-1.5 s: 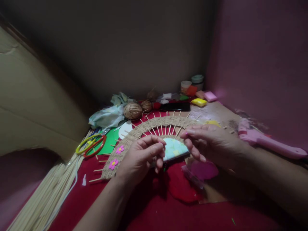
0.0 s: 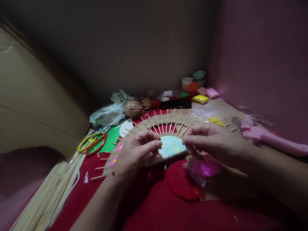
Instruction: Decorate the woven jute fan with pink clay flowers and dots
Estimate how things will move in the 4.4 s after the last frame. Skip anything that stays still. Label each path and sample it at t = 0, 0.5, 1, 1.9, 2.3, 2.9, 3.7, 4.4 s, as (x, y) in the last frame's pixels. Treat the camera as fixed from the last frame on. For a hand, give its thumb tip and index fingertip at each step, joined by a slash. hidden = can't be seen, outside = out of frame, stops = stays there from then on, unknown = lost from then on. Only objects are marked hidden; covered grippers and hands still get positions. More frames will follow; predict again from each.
plastic bag of pink clay: (204, 168) (204, 168) (204, 168) (204, 168) (200, 166) (195, 163) (193, 160) (192, 166)
left hand: (162, 141)/(160, 143) (162, 148)/(164, 150) (160, 150)/(163, 145) (178, 161)/(185, 157) (184, 175)/(184, 178) (181, 161)/(185, 162) (182, 170)/(177, 173) (172, 152)/(165, 152)
right hand: (183, 141)/(186, 146) (180, 158)/(183, 164) (182, 150)/(178, 150) (180, 152)/(184, 161) unknown

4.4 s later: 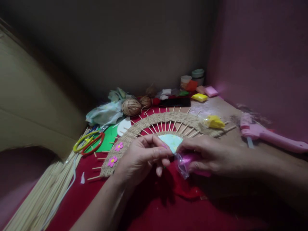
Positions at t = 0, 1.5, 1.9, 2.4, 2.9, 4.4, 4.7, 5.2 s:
left hand: (172, 150)/(165, 151) (179, 159)/(183, 157) (165, 146)/(163, 150) (165, 148)/(171, 143) (162, 140)/(168, 143) (153, 133)/(155, 138) (161, 138)/(164, 140) (167, 145)/(170, 144)
right hand: (190, 167)/(181, 162) (183, 161)/(181, 157) (186, 161)/(180, 157) (187, 164)/(179, 160) stops

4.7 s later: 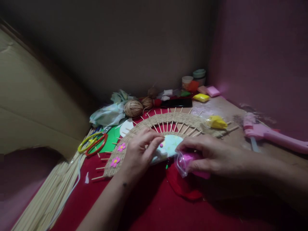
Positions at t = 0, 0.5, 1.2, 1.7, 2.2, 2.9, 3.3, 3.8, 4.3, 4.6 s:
plastic bag of pink clay: (192, 164) (192, 163) (192, 161) (192, 160) (192, 160) (192, 156) (192, 157) (192, 155) (193, 156) (191, 161)
left hand: (162, 138)/(166, 141) (169, 146)/(172, 144) (168, 148)/(169, 146) (166, 144)/(169, 148) (164, 145)/(169, 148) (178, 155)/(182, 156) (180, 157)/(181, 163) (176, 156)/(178, 156) (160, 148)/(160, 150) (164, 146)/(163, 150)
right hand: (188, 165)/(179, 159) (188, 166)/(180, 159) (187, 162)/(180, 157) (187, 162)/(180, 156) (185, 163)/(180, 156) (184, 160)/(175, 150) (183, 162)/(175, 154) (183, 159)/(175, 152) (185, 159)/(175, 148) (184, 165)/(173, 153)

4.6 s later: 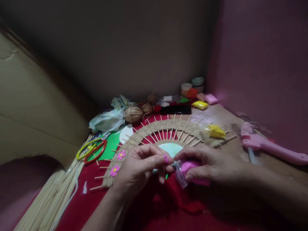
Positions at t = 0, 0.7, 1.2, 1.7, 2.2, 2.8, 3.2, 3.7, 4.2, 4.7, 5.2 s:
plastic bag of pink clay: (192, 173) (194, 167) (195, 165) (192, 166) stops
small pink clay ball: (167, 158) (160, 154) hidden hidden hidden hidden (158, 149) (156, 151) hidden hidden hidden
left hand: (165, 158)/(164, 162) (160, 150)/(161, 155) (165, 156)/(164, 159) (178, 164)/(181, 164) (167, 157)/(165, 163) (159, 151)/(158, 152) (157, 147)/(157, 150) (157, 147)/(162, 150) (152, 144)/(152, 141) (148, 140)/(151, 141) (150, 139)/(153, 139)
right hand: (185, 177)/(173, 164) (189, 172)/(176, 155) (190, 170)/(178, 151) (184, 172)/(174, 156) (182, 170)/(174, 157) (183, 171)/(175, 157) (183, 172)/(175, 157) (182, 172)/(174, 158) (183, 171)/(175, 157) (182, 171)/(175, 158) (183, 169)/(176, 154)

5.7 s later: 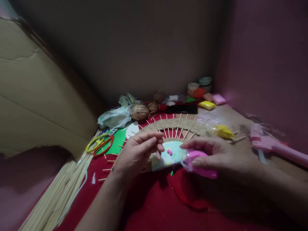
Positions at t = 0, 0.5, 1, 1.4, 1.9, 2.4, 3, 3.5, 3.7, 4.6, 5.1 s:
plastic bag of pink clay: (199, 164) (199, 164) (199, 164) (199, 165) (196, 165) (196, 165) (197, 163) (197, 167) (197, 167) (199, 175) (202, 178)
left hand: (160, 139)/(164, 136) (163, 156)/(164, 156) (164, 159)/(165, 157) (168, 151)/(168, 152) (183, 163)/(184, 164) (187, 162)/(184, 167) (179, 158)/(176, 164) (168, 149)/(164, 151) (167, 145)/(168, 139) (166, 144)/(166, 147) (170, 145)/(175, 143)
right hand: (189, 164)/(183, 151) (190, 165)/(183, 151) (189, 166)/(182, 152) (190, 167)/(181, 154) (187, 167)/(177, 155) (189, 169)/(178, 154) (188, 166)/(180, 152) (188, 171)/(180, 156) (188, 170)/(180, 155) (195, 181)/(182, 170) (205, 178)/(202, 183)

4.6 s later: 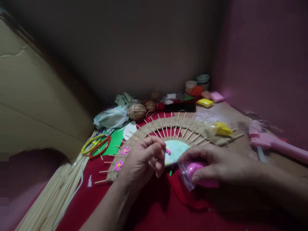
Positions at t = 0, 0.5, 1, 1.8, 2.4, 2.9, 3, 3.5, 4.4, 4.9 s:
plastic bag of pink clay: (198, 175) (201, 177) (202, 179) (198, 180) (199, 182) (200, 180) (200, 180) (200, 181) (203, 181) (197, 168)
small pink clay ball: (165, 146) (166, 146) (164, 146) (161, 145) hidden hidden hidden (164, 154) (163, 155) hidden
left hand: (164, 144)/(164, 147) (168, 145)/(173, 142) (169, 149)/(169, 149) (163, 141)/(169, 142) (163, 141)/(163, 137) (164, 150)/(166, 152) (165, 153)/(165, 155) (166, 157)/(165, 157) (166, 150)/(167, 153) (183, 162)/(185, 164)
right hand: (194, 181)/(180, 170) (205, 177)/(202, 183) (206, 182)/(205, 187) (208, 178)/(193, 181) (211, 181)/(192, 182) (210, 181)/(190, 181) (211, 181)/(191, 181) (211, 181)/(191, 181) (206, 180)/(188, 176) (190, 164)/(181, 154)

